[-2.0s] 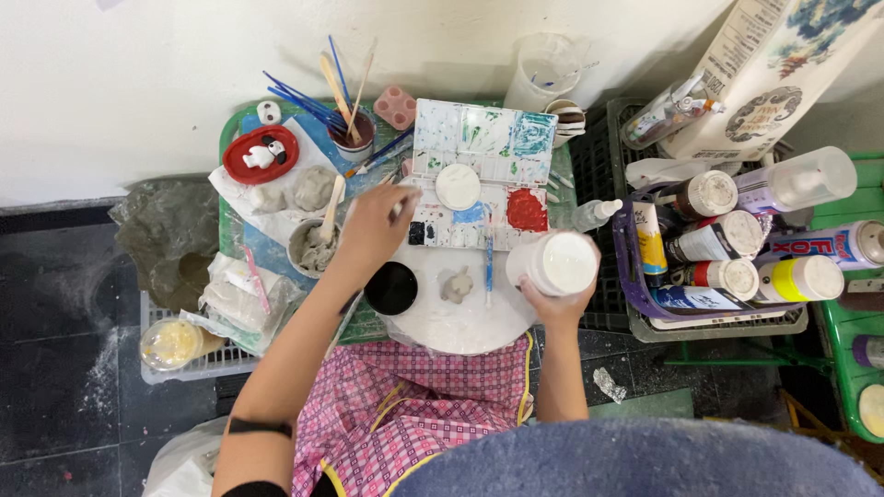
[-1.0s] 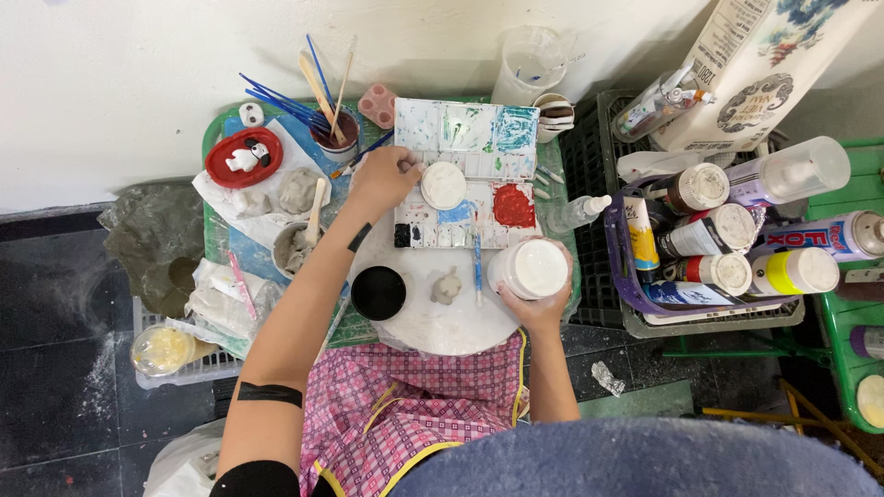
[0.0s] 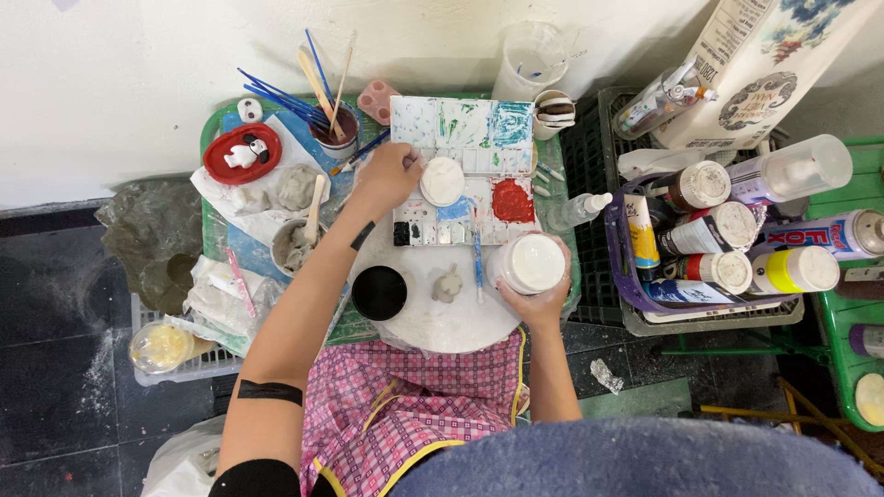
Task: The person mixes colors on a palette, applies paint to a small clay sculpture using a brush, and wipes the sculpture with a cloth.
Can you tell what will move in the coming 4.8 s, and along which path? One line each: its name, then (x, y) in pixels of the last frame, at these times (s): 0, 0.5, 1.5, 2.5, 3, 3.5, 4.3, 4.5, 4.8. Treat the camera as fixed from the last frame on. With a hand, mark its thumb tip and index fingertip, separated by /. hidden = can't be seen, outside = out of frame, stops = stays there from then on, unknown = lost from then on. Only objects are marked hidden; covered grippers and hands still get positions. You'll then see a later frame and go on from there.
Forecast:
white round jar lid: (442, 181) (415, 171) (413, 202) (383, 228) (386, 229) (400, 235) (403, 233) stops
blue paint-stained brush with white end: (478, 257) (478, 257) (478, 257) (483, 262) (512, 265) (594, 247) (521, 271) (546, 275) (563, 275)
left hand: (421, 163)/(412, 168) (382, 163)/(392, 165) (378, 199)/(387, 203) (354, 235)/(362, 231) (353, 236)/(368, 225) (364, 232)/(388, 221) (370, 235)/(384, 230) (373, 236)/(386, 227) (377, 233)/(393, 232)
right hand: (498, 279)/(549, 236) (496, 281)/(549, 235) (515, 240)/(548, 206) (484, 295)/(498, 297) (516, 304)/(529, 301) (647, 259)/(647, 253) (532, 287)/(536, 276) (553, 289)/(558, 280) (569, 283)/(577, 274)

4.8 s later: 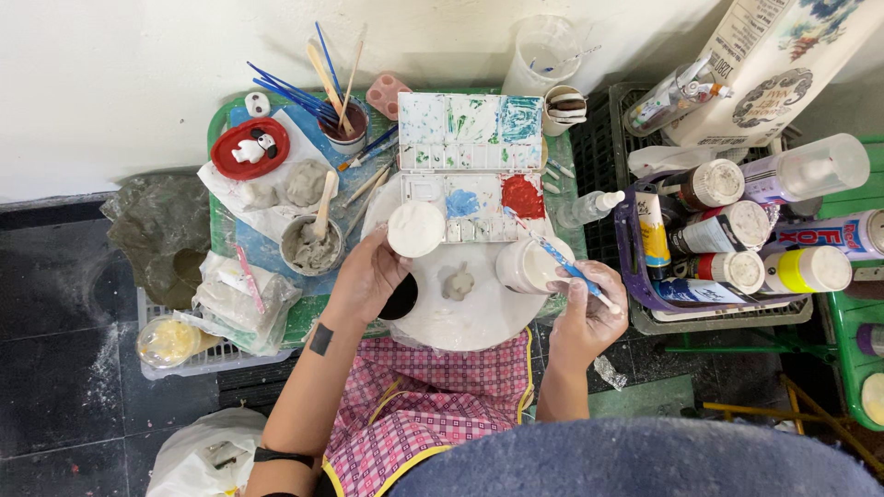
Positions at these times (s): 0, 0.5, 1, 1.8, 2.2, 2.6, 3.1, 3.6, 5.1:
white round jar lid: (416, 229) (408, 221) (397, 214) (398, 223) (378, 232) (400, 193) (405, 189) (413, 183) (413, 183)
blue paint-stained brush with white end: (570, 271) (562, 265) (555, 266) (535, 272) (558, 268) (564, 271) (564, 272) (547, 267) (624, 84)
left hand: (382, 228)/(398, 227) (388, 225)/(413, 223) (378, 218)/(402, 211) (366, 231)/(374, 230) (345, 230)/(355, 229) (370, 189)/(376, 193) (379, 185)/(377, 189) (376, 218)/(368, 191) (624, 110)/(612, 113)
right hand: (576, 279)/(585, 270) (573, 282)/(579, 273) (565, 280)/(572, 272) (549, 287)/(550, 273) (575, 283)/(579, 270) (583, 285)/(587, 273) (583, 286)/(588, 274) (570, 283)/(575, 269) (808, 66)/(803, 69)

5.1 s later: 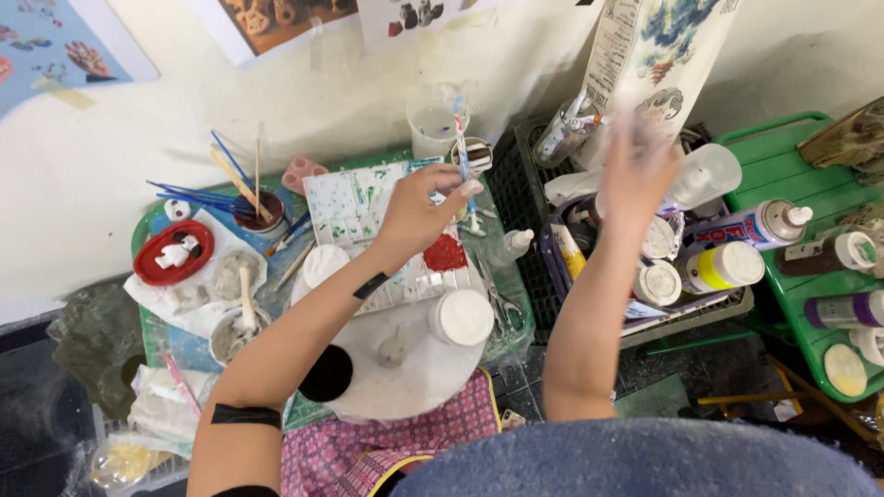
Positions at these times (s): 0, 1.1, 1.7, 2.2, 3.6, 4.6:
blue paint-stained brush with white end: (466, 168) (509, 116) (505, 118) (501, 117) (288, 374) (320, 431)
white tissue: hidden outside outside outside (305, 364) (363, 320)
left hand: (473, 190)/(470, 190) (493, 146)/(487, 140) (493, 143)/(484, 138) (489, 143)/(484, 135) (295, 417)/(310, 414) (312, 445)/(325, 448)
right hand: (623, 118)/(625, 117) outside outside outside (351, 342)/(325, 322) (385, 309)/(384, 293)

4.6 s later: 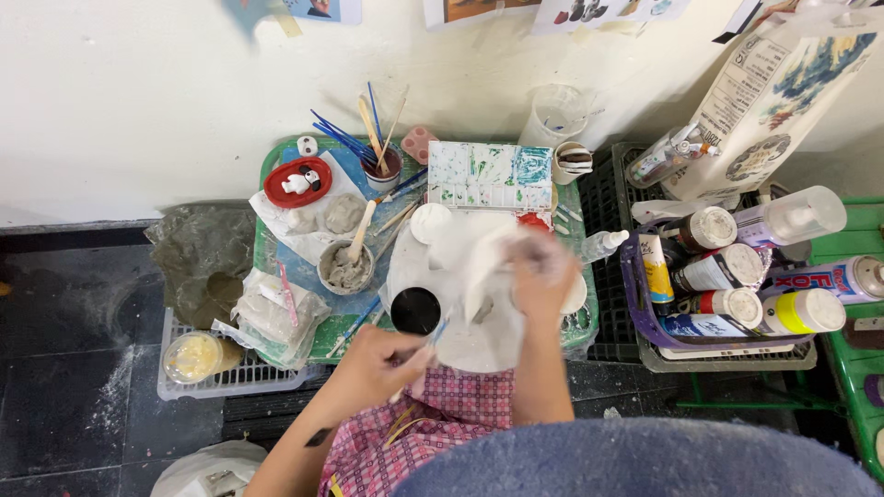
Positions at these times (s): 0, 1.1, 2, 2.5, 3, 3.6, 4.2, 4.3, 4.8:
blue paint-stained brush with white end: (434, 335) (439, 297) (431, 308) (427, 306) (382, 297) (417, 315) (361, 307) (362, 309) (380, 311)
white tissue: (483, 255) (459, 300) (440, 299) (454, 305) (460, 288) (443, 312) (432, 343) (431, 356) (438, 322)
left hand: (427, 344)/(432, 353) (433, 300)/(431, 290) (427, 311)/(422, 293) (425, 312)/(422, 303) (399, 303)/(397, 298) (416, 324)/(411, 314) (379, 317)/(373, 311) (381, 318)/(372, 313) (390, 323)/(382, 308)
right hand: (507, 250)/(511, 235) (493, 271)/(499, 259) (459, 296)/(458, 269) (462, 295)/(464, 280) (472, 276)/(467, 263) (453, 296)/(455, 293) (427, 317)/(421, 295) (419, 321)/(411, 297) (443, 285)/(443, 279)

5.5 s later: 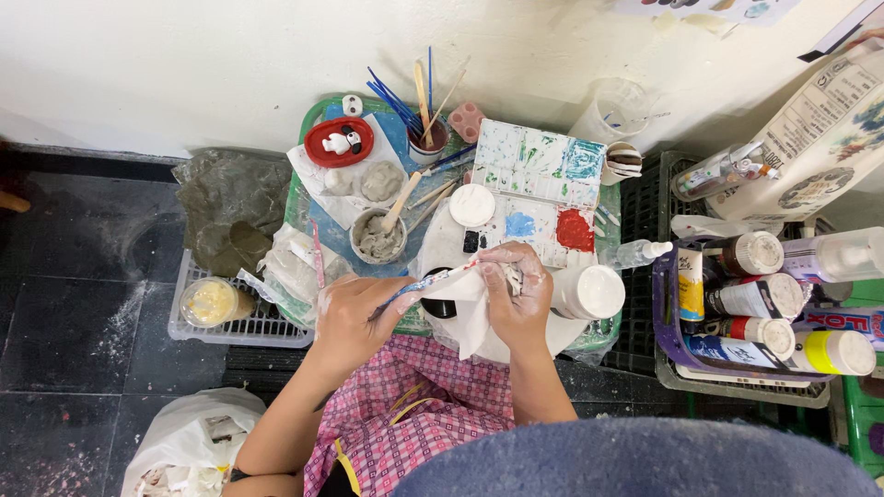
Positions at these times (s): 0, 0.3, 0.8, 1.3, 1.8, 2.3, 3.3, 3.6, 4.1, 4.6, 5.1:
white round jar lid: (472, 206) (472, 206) (472, 206) (472, 206) (472, 206) (472, 206) (472, 206) (472, 206) (469, 201) (473, 201) (475, 230)
blue paint-stained brush with white end: (418, 284) (422, 287) (429, 297) (341, 266) (370, 299) (517, 260) (514, 275) (568, 270) (589, 283) (586, 285) (537, 288)
white tissue: (470, 300) (471, 300) (461, 323) (435, 305) (390, 282) (315, 266) (336, 273) (361, 267) stops
left hand: (414, 298)/(410, 281) (413, 299)/(409, 283) (417, 310)/(408, 295) (364, 292)/(359, 284) (383, 315)/(376, 290) (338, 293)/(324, 274) (383, 286)/(363, 262) (422, 269)/(416, 239) (479, 228)/(451, 162) (479, 228)/(457, 156) (479, 264)/(447, 182)
right hand: (488, 264)/(488, 259) (486, 270)/(487, 266) (473, 288)/(485, 289) (448, 285)/(447, 275) (378, 309)/(377, 291) (509, 263)/(506, 257) (517, 275)/(517, 260) (573, 272)/(570, 255) (580, 292)/(583, 266) (577, 285)/(574, 263) (530, 280)/(534, 266)

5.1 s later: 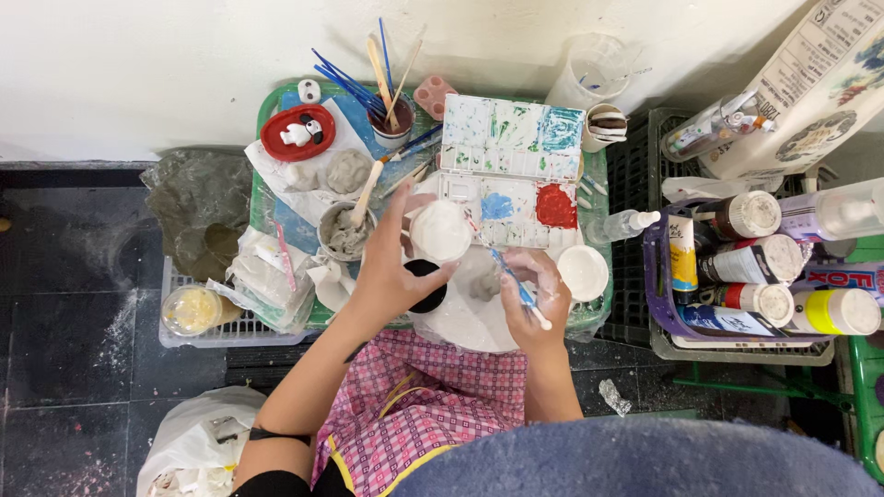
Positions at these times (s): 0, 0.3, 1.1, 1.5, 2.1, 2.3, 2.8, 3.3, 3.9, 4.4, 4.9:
white round jar lid: (441, 231) (435, 235) (434, 220) (415, 219) (422, 218) (423, 219) (422, 220) (420, 220) (442, 220) (450, 219) (455, 218)
blue paint-stained brush with white end: (517, 283) (500, 278) (480, 291) (595, 274) (565, 209) (559, 206) (554, 203) (551, 204) (600, 216) (511, 246) (488, 251)
left hand: (452, 264)/(407, 179) (450, 269)/(400, 182) (443, 254)/(412, 180) (430, 249)/(390, 177) (435, 249)/(397, 175) (435, 248)/(398, 175) (433, 251)/(396, 176) (431, 250)/(397, 177) (446, 257)/(418, 175) (455, 257)/(421, 166) (457, 256)/(416, 161)
right hand: (509, 274)/(512, 260) (493, 281)/(499, 272) (477, 290)/(480, 280) (582, 258)/(589, 258) (583, 216)/(588, 213) (568, 212)/(568, 207) (564, 210)/(566, 204) (564, 213)/(566, 208) (604, 227)/(614, 226) (517, 257)/(527, 254) (504, 268)/(512, 262)

